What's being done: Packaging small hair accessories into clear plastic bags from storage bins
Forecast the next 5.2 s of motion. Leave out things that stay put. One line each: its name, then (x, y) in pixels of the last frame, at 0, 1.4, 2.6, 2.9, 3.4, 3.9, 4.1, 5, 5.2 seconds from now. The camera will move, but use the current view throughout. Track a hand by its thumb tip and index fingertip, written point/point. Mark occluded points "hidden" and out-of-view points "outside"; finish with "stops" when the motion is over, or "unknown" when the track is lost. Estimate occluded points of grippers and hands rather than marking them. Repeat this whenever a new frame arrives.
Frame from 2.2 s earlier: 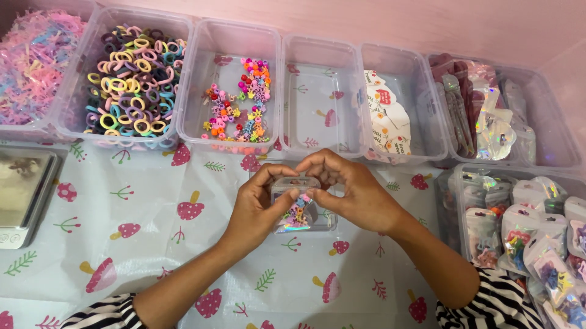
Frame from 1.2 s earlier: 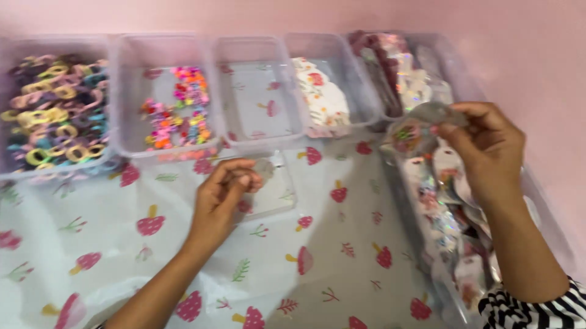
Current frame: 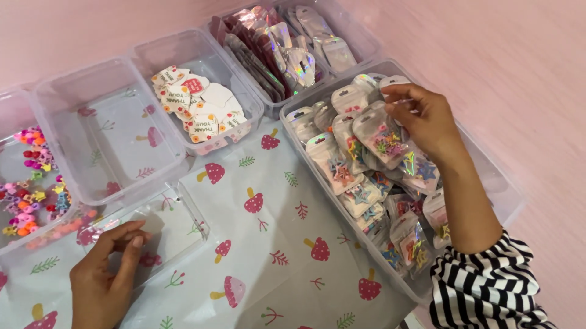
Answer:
holographic pouch prefilled with colorful clips: (380, 134) (354, 145) stops
clear holographic zip pouch: (337, 55) (337, 54) outside (98, 184) (131, 218) (117, 242) (113, 239) (125, 238) (125, 242)
left hand: (136, 240)/(139, 223) (144, 245)/(152, 233) (144, 245)/(150, 232) (100, 250)/(54, 215) (120, 242)/(84, 212) (159, 258)/(87, 219) (114, 251)/(112, 220) (119, 246)/(123, 219) (111, 243)/(117, 218)
right hand: (387, 106)/(383, 92) (327, 40)/(325, 32) outside (120, 177)/(86, 142) (123, 216)/(98, 192) (102, 260)/(90, 240) (104, 245)/(75, 240) (117, 231)/(105, 229) (114, 232)/(102, 242)

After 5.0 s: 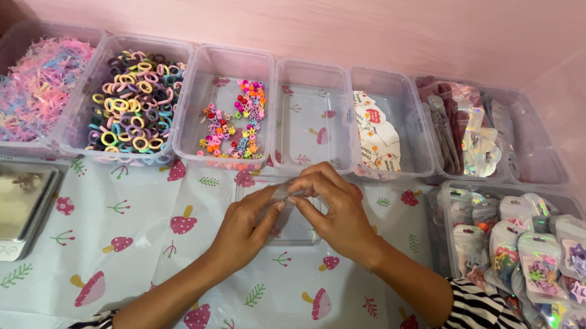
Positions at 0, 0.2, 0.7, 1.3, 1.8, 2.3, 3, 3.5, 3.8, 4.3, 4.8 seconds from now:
clear holographic zip pouch: (285, 203) (284, 206) (283, 203) (284, 210) (283, 204) (279, 208) (274, 194) (233, 193) (244, 203) (239, 201) (240, 200)
handful of small colorful hair clips: hidden hidden hidden hidden hidden hidden hidden hidden (219, 134) (227, 139) (235, 135)
left hand: (282, 207)/(294, 189) (279, 201)/(291, 185) (276, 200)/(298, 180) (278, 204)/(306, 194) (282, 213)/(302, 200) (281, 217)/(300, 200) (267, 199)/(289, 187) (218, 188)/(250, 171) (235, 212)/(258, 189) (234, 212)/(255, 188) (232, 213)/(254, 186)
right hand: (291, 197)/(290, 190) (291, 196)/(286, 199) (297, 194)/(294, 196) (292, 206)/(284, 207) (289, 214)/(297, 218) (283, 218)/(285, 214) (290, 205)/(291, 192) (298, 160)/(292, 151) (240, 141)/(229, 128) (234, 153)/(221, 146) (235, 144)/(225, 139)

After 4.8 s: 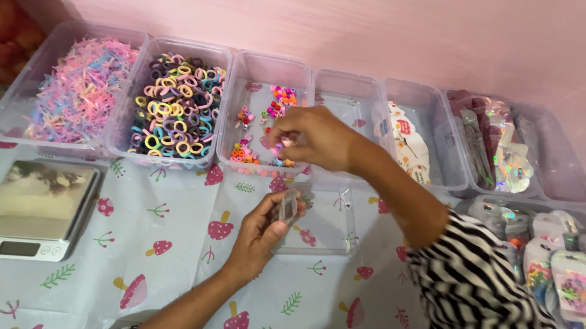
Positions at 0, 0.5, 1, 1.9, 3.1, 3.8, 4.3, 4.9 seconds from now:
clear holographic zip pouch: (287, 210) (288, 210) (288, 213) (314, 231) (307, 222) (296, 218) (301, 220) (287, 215)
handful of small colorful hair clips: (282, 144) (324, 217) (326, 226) hidden hidden hidden hidden hidden
left hand: (283, 223)/(297, 196) (283, 220)/(297, 193) (282, 214)/(299, 195) (306, 227)/(334, 214) (302, 223)/(325, 208) (287, 210)/(314, 201) (293, 215)/(318, 205) (277, 201)/(308, 198)
right hand: (279, 153)/(270, 148) (327, 216)/(317, 216) (338, 211)/(332, 209) (346, 209)/(339, 197) (338, 206)/(331, 198) (336, 212)/(331, 211) (341, 205)/(337, 204) (325, 233)/(316, 226)

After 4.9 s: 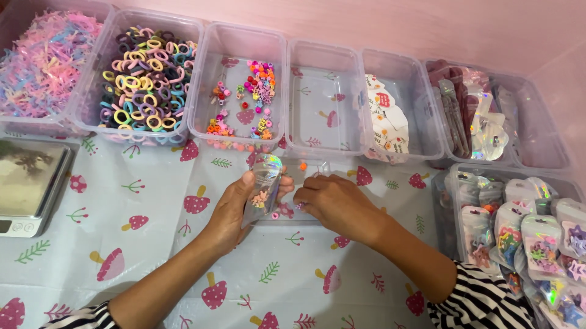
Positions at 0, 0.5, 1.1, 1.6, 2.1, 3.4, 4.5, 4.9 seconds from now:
clear holographic zip pouch: (263, 187) (283, 187) (264, 187) (265, 186) (272, 188) (270, 190) (263, 183) (270, 189)
tiny pink flower hair clip: (299, 204) (291, 179) hidden hidden hidden hidden hidden hidden
left hand: (251, 172)/(284, 171) (277, 191)/(298, 175) (250, 170)/(285, 171) (250, 170)/(285, 170) (259, 179)/(289, 176) (262, 179)/(292, 176) (252, 173)/(284, 178) (257, 174)/(291, 177)
right hand: (304, 206)/(295, 199) (304, 181)/(293, 179) (325, 208)/(319, 201) (324, 209)/(317, 207) (308, 181)/(302, 181) (309, 169)/(311, 172) (297, 178)/(298, 174) (301, 160)/(292, 155)

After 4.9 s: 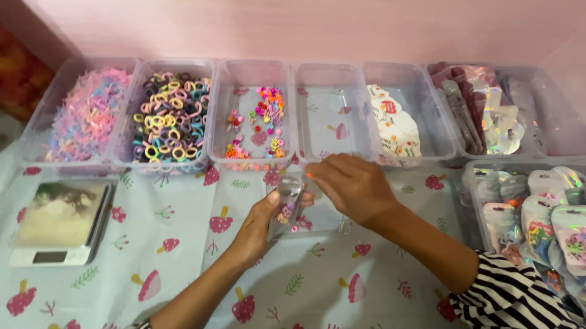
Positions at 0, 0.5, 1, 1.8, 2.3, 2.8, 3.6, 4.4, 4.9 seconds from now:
clear holographic zip pouch: (287, 205) (290, 210) (272, 201) (271, 202) (272, 202) (272, 202) (279, 203) (271, 202) (274, 202)
tiny orange hair clip: (309, 175) (295, 193) (267, 208) (265, 208) (267, 208) (266, 209) (274, 212) (264, 210) (268, 210)
tiny round pink hair clip: (294, 228) (294, 228) (294, 228) (294, 228) (294, 228) (294, 228) (294, 228) (295, 230) (301, 186)
left hand: (273, 192)/(306, 192) (281, 200)/(306, 191) (251, 184)/(292, 179) (250, 185)/(290, 180) (251, 186)/(292, 180) (251, 186)/(292, 180) (265, 190)/(297, 183) (247, 189)/(286, 179) (256, 189)/(293, 181)
right hand: (313, 175)/(305, 171) (302, 192)/(288, 186) (311, 201)/(307, 201) (309, 202)/(309, 202) (310, 197)/(315, 203) (310, 184)/(309, 187) (309, 184)/(305, 184) (297, 231)/(291, 230) (305, 191)/(301, 187)

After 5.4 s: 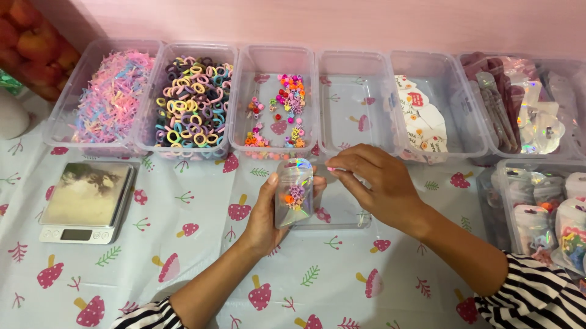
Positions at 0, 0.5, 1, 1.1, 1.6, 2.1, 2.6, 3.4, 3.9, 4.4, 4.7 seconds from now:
clear holographic zip pouch: (295, 192) (297, 192) (305, 198) (305, 198) (307, 201) (304, 197) (284, 192) (260, 180) (266, 177) (337, 230) (338, 201)
tiny orange hair clip: (287, 198) (289, 200) (298, 207) (298, 207) (300, 209) (297, 207) (278, 200) (256, 189) (262, 188) (330, 236) (329, 207)
tiny red hair clip: hidden hidden hidden hidden (276, 117) (276, 117) (276, 117) (275, 113) (276, 116) (352, 220) (345, 188)
left hand: (274, 176)/(312, 169) (278, 178)/(314, 172) (294, 184)/(323, 177) (294, 186)/(324, 179) (301, 189)/(327, 177) (292, 186)/(325, 179) (266, 183)/(303, 170) (240, 172)/(279, 158) (251, 167)/(285, 154) (330, 214)/(363, 222) (325, 181)/(359, 183)
right hand: (336, 171)/(327, 164) (335, 169)/(329, 169) (334, 172)/(325, 171) (335, 173)/(326, 172) (332, 176)/(325, 175) (335, 169)/(327, 162) (309, 110)/(299, 104) (286, 115)/(274, 111) (289, 116)/(278, 114) (365, 217)/(353, 215) (433, 137)/(436, 126)

